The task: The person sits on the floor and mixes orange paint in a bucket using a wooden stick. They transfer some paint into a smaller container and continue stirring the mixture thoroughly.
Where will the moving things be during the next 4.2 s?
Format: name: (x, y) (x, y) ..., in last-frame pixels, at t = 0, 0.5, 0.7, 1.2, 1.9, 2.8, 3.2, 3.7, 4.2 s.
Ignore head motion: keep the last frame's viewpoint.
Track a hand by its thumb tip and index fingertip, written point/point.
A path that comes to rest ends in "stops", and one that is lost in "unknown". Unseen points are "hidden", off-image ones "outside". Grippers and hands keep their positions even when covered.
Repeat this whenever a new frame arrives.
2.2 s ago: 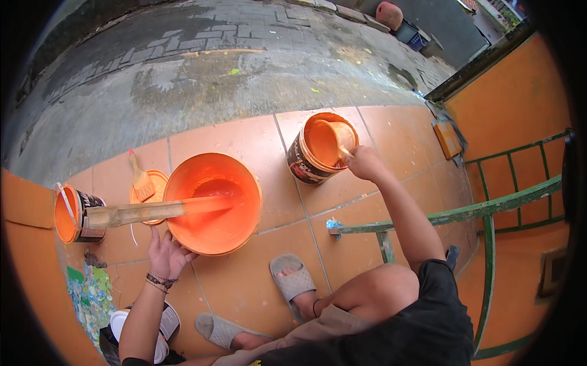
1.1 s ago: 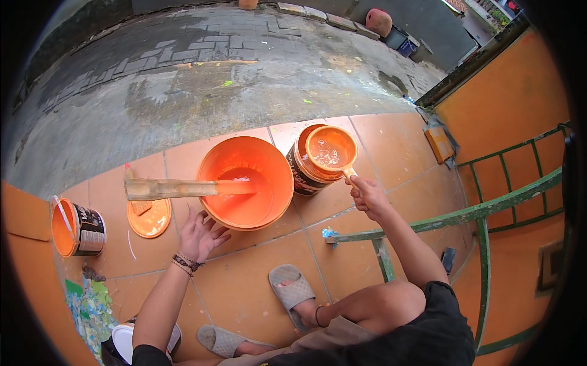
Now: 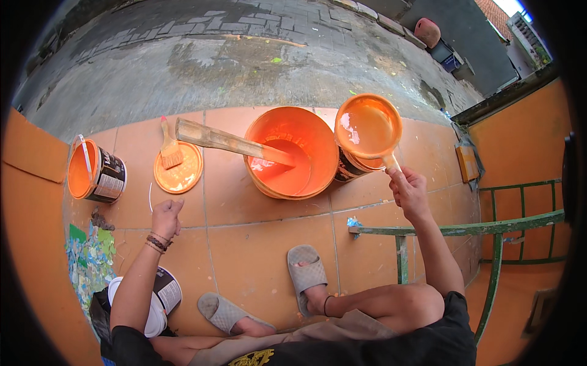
orange plastic dipper: (369, 129) (363, 129) (363, 127) (356, 125) (378, 136) (361, 146) (363, 144) (377, 139) (382, 135)
left hand: (181, 200)/(175, 214) (177, 204)/(173, 208) (175, 202)/(169, 207) (169, 201)/(168, 211) (166, 206)/(163, 212) (156, 217)/(155, 223) (152, 212)/(153, 222) (159, 208)/(161, 214) (157, 207)/(154, 217)
right hand: (392, 167)/(389, 178) (388, 171)/(386, 178) (390, 170)/(388, 176) (383, 175)/(384, 171) (398, 167)/(399, 166) (372, 157)/(374, 161) (380, 162)/(380, 167) (394, 168)/(391, 170) (399, 169)/(394, 168)

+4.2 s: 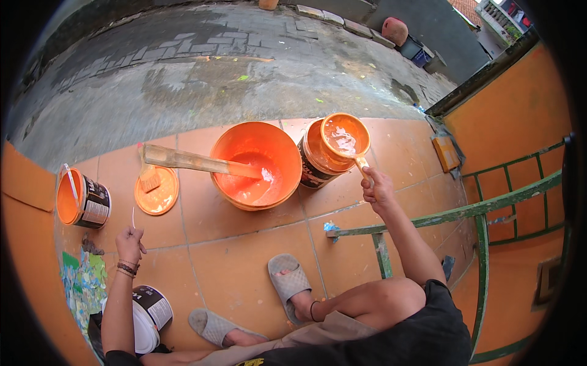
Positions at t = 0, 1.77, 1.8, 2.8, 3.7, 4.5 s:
orange plastic dipper: (346, 137) (310, 127) (307, 126) (269, 122) stops
left hand: (141, 228)/(139, 237) (137, 231)/(138, 239) (137, 231)/(138, 239) (138, 241)/(136, 244) stops
right hand: (366, 168)/(362, 168) (343, 162)/(339, 154) (341, 162)/(336, 155) (304, 154)/(299, 150) (301, 159)/(296, 151) (306, 156)/(299, 150)

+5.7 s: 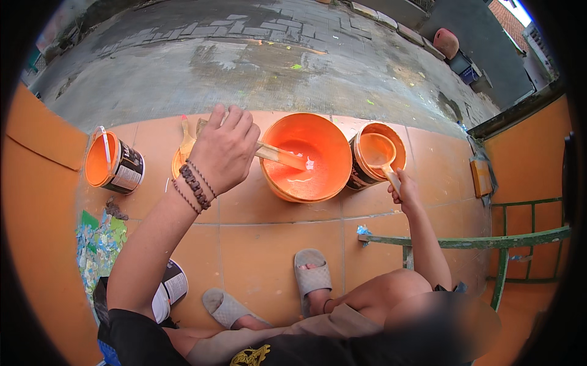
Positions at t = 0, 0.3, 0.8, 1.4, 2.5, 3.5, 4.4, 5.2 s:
wooden stirring stick: (254, 148) (252, 156) (260, 172) (267, 182) (268, 184) (266, 181) (265, 183) (259, 188)
left hand: (253, 146)/(246, 128) (247, 166)/(229, 149) (250, 191)/(226, 183) (251, 209)/(233, 205) (250, 211)/(234, 205) (245, 210)/(229, 204) (251, 207)/(234, 201) (236, 222)/(220, 209)
right hand: (399, 169)/(391, 178) (388, 162)/(385, 176) (384, 171)/(389, 161) (302, 192)/(290, 170) (320, 179)/(296, 159) (320, 170)/(306, 154) (309, 188)/(294, 160) (312, 143)/(311, 149)

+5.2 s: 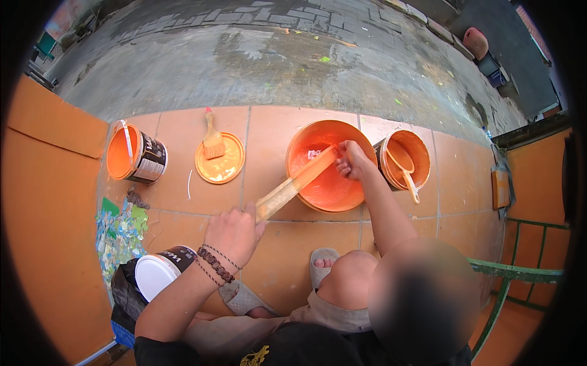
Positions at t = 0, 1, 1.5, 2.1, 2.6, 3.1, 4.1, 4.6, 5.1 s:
left hand: (261, 226)/(247, 212) (271, 215)/(253, 213) (269, 212)/(255, 207) (257, 220)/(239, 217) (257, 227)/(242, 215) (267, 218)/(254, 207) (264, 218)/(251, 202) (259, 224)/(245, 210) (263, 223)/(248, 207)
right hand: (341, 145)/(340, 151) (332, 198)/(318, 168) (345, 183)/(327, 158) (340, 159)/(341, 162) (339, 140)/(342, 147) (331, 193)/(312, 161) (347, 164)/(337, 141) (339, 150)/(341, 151) (334, 180)/(331, 164)

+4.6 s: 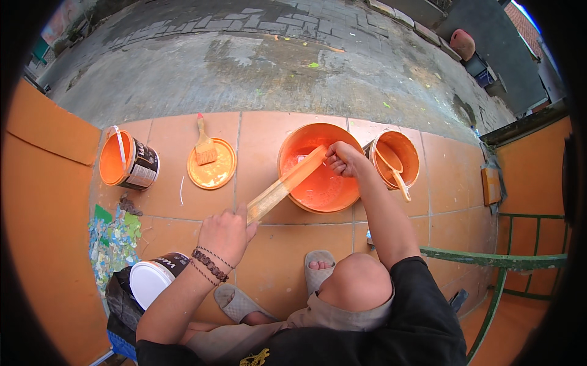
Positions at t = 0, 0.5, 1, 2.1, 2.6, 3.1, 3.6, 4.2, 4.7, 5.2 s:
left hand: (253, 226)/(239, 212) (257, 225)/(242, 209) (258, 224)/(243, 208) (258, 227)/(244, 213) (262, 211)/(257, 208) (265, 214)/(257, 201) (261, 214)/(254, 203) (255, 211)/(250, 201) (247, 208)/(243, 208) (237, 212)/(236, 209)
right hand: (329, 152)/(331, 154) (326, 181)/(321, 166) (306, 185)/(304, 164) (329, 151)/(333, 154) (334, 196)/(323, 164) (324, 198)/(301, 169) (333, 182)/(311, 160) (340, 170)/(329, 151) (338, 166)/(333, 148) (336, 148)/(329, 151)

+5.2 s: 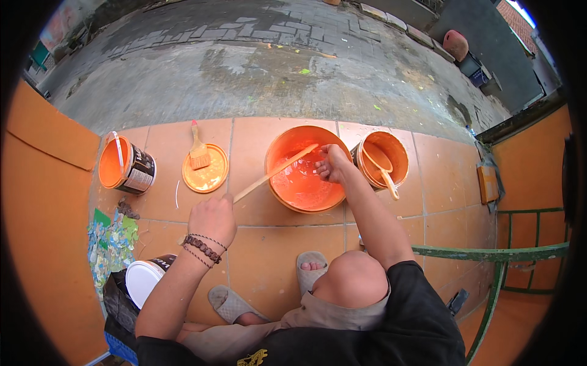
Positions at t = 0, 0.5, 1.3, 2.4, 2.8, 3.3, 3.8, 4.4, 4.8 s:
wooden stirring stick: (257, 184) (260, 187) (264, 187) (263, 189) (262, 187) (264, 201) stops
left hand: (225, 210)/(225, 208) (221, 217)/(224, 212) (231, 210)/(233, 208) (226, 221)/(229, 215) (228, 218)/(232, 215) (261, 218)/(244, 211) (264, 213)/(246, 211) (264, 213)/(247, 211) (267, 210)/(248, 206)
right hand: (324, 150)/(318, 153) (327, 146)/(314, 146) (309, 184)/(299, 150) (316, 165)/(316, 163) (313, 165)/(316, 161) (326, 195)/(314, 167) (310, 199)/(285, 176) (325, 180)/(305, 158) (314, 191)/(291, 168)

